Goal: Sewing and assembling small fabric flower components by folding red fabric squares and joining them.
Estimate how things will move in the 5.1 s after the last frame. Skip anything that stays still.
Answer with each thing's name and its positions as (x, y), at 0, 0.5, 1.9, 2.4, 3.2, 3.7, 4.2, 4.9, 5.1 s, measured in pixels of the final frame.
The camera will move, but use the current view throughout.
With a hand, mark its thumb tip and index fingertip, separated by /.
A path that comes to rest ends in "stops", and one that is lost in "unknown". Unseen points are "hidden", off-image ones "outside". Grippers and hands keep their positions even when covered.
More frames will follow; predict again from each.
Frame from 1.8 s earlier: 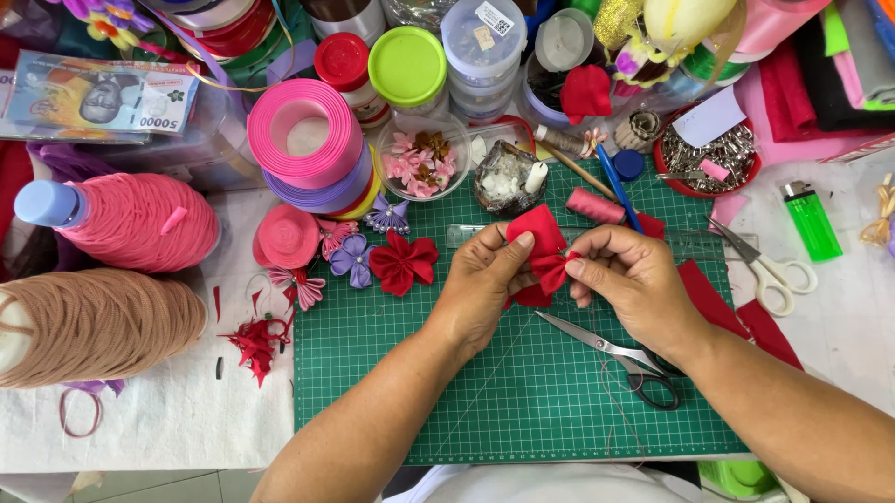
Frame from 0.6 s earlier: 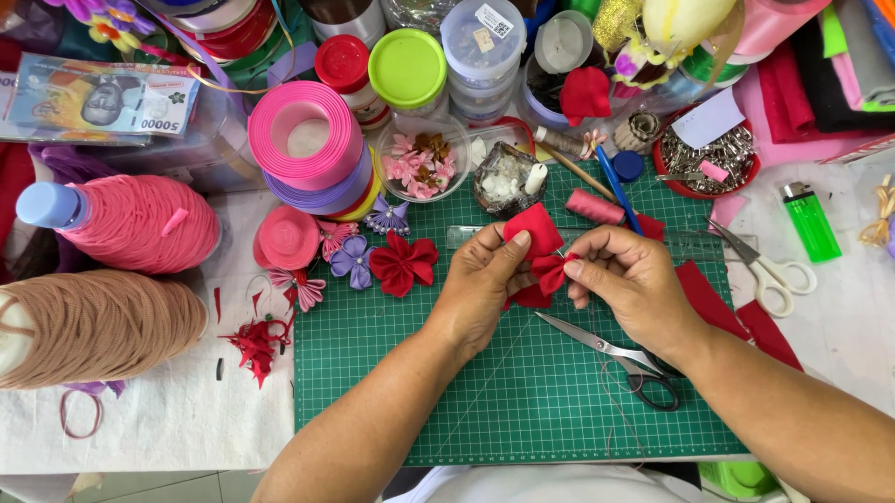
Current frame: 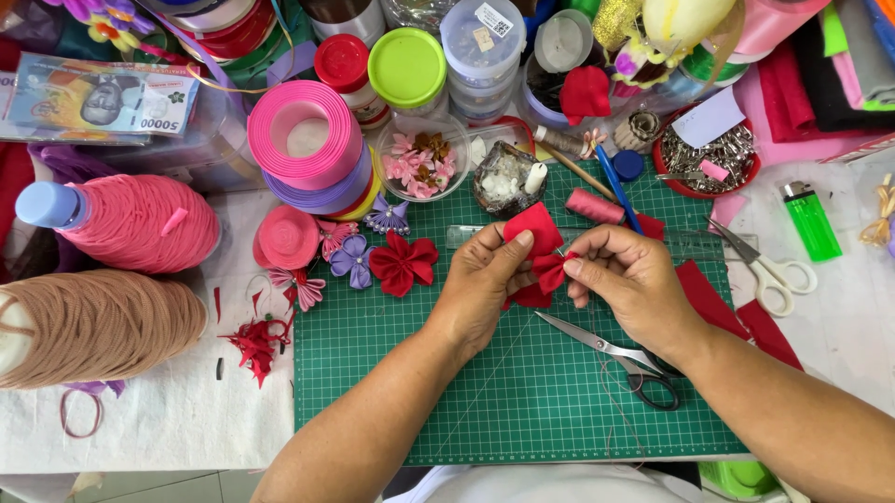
left hand: (535, 234)/(541, 232) (547, 249)/(538, 237) (551, 255)/(542, 242) (553, 255)/(543, 241) (544, 243)/(548, 246) (555, 255)/(554, 252) (545, 249)/(547, 247) stops

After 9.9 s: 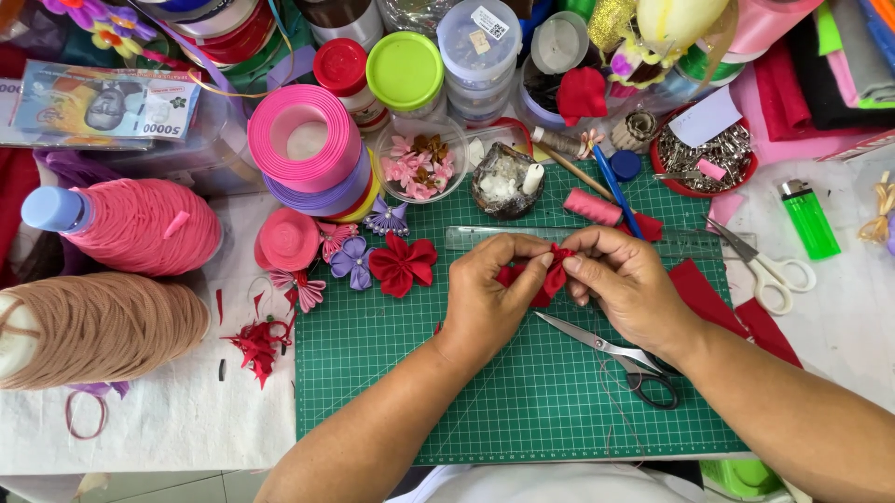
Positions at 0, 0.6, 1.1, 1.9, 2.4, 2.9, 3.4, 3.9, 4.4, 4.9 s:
gathered red fabric petals on a needle: (554, 270) (554, 270) (551, 271) (549, 272) (552, 273) (560, 255) (552, 252) (556, 257) (557, 260) (567, 249)
left hand: (545, 255)/(547, 254) (545, 256)/(547, 257) (541, 252)/(549, 255) (542, 252)/(552, 257) (549, 259)/(559, 257) (581, 266)/(572, 254) (556, 260)/(552, 248) (556, 265)/(553, 249) (556, 268)/(559, 254) (531, 283)/(520, 266)
right hand: (567, 261)/(558, 253) (566, 260)/(558, 251) (564, 263)/(557, 252) (561, 265)/(557, 256) (561, 263)/(563, 251) (563, 258)/(565, 245) (563, 271)/(556, 241) (565, 264)/(561, 236) (565, 258)/(556, 247) (586, 241)/(580, 235)

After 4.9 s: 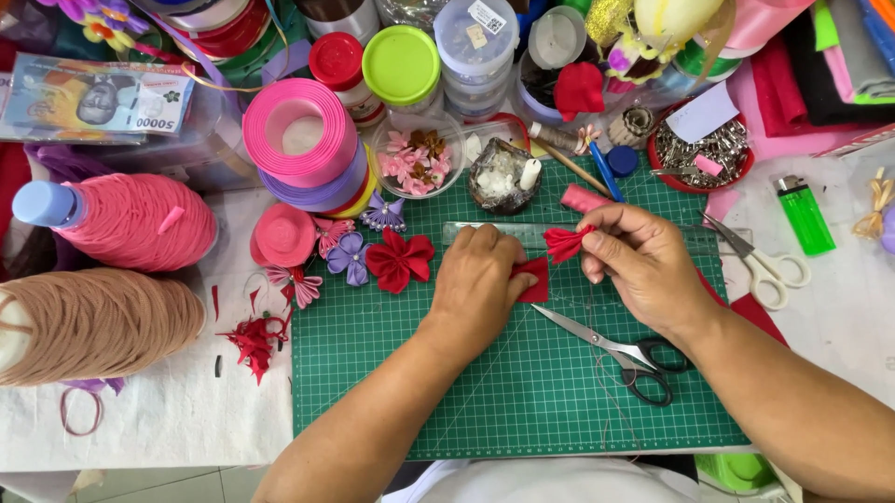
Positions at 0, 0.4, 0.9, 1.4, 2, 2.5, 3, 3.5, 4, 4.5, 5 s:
gathered red fabric petals on a needle: (565, 245) (578, 237) (557, 283) (553, 278) (548, 280) stops
red fabric square petal: (531, 279) (527, 250) (527, 236) (534, 246) (532, 252) (529, 250) (521, 246) stops
left hand: (529, 279)/(518, 261) (527, 242)/(510, 228) (522, 239)/(516, 198) (516, 246)/(523, 201) (518, 247)/(522, 207) (531, 257)/(529, 208) (521, 244)/(521, 198) (516, 243)/(518, 198) (510, 239)/(513, 195) (511, 240)/(513, 196) (516, 243)/(516, 197)
right hand: (583, 236)/(578, 230) (601, 230)/(593, 222) (574, 273)/(567, 268) (569, 267)/(562, 262) (561, 270)/(554, 265) stops

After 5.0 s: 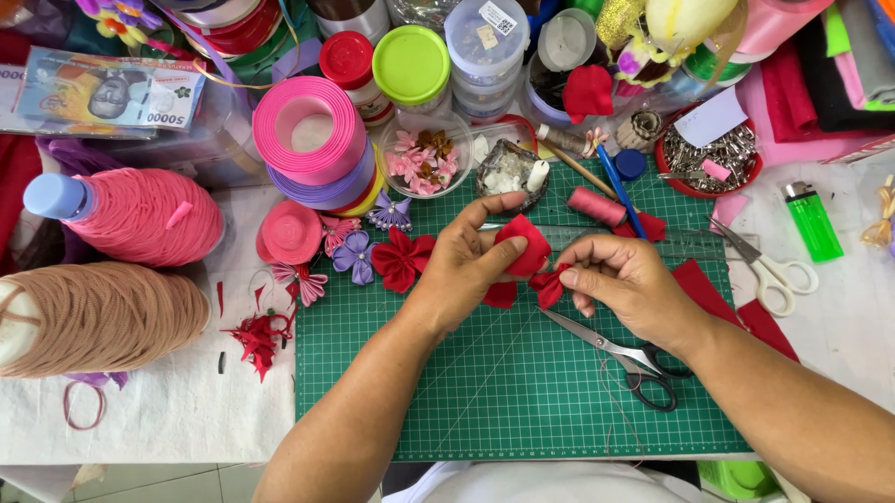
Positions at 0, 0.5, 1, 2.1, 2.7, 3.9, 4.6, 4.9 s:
gathered red fabric petals on a needle: (548, 286) (545, 290) (544, 291) (546, 287) (560, 237) (571, 182) (571, 195) (572, 195)
red fabric square petal: (522, 246) (519, 248) (518, 251) (520, 254) (525, 210) (542, 152) (537, 158) (543, 160)
left hand: (523, 245)/(524, 199) (539, 270)/(526, 203) (538, 270)/(528, 206) (540, 270)/(526, 204) (541, 214)/(533, 139) (540, 154)/(516, 57) (551, 158)/(533, 69) (553, 161)/(531, 70)
right hand: (563, 276)/(556, 271) (560, 279)/(555, 274) (559, 282)/(554, 277) (558, 279)/(547, 258) (576, 225)/(555, 214) (594, 168)/(578, 142) (594, 187)/(580, 162) (593, 183)/(582, 159)

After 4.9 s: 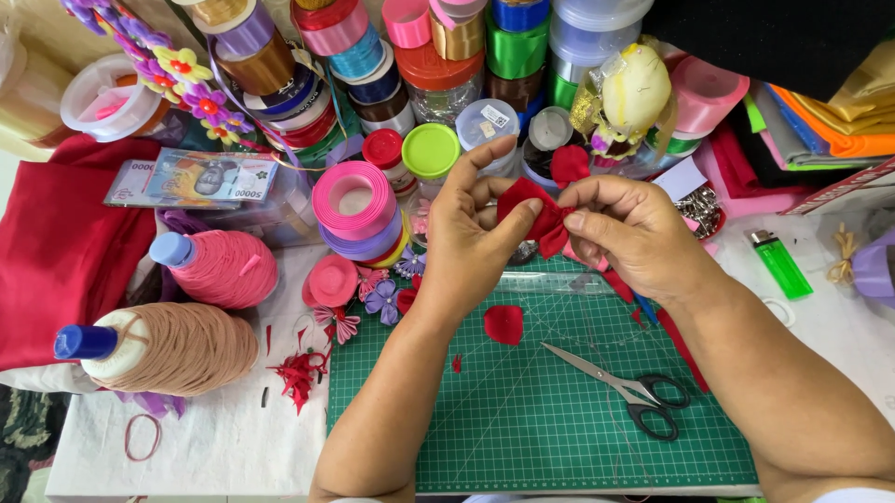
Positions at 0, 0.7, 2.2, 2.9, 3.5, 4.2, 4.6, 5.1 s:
red fabric square petal: (524, 207) (545, 212) hidden (543, 213) hidden hidden hidden hidden
left hand: (532, 207)/(511, 145) (544, 214)/(531, 149) (548, 207)/(541, 156) (532, 201)/(511, 149) (545, 203)/(529, 149) (534, 202)/(516, 153) stops

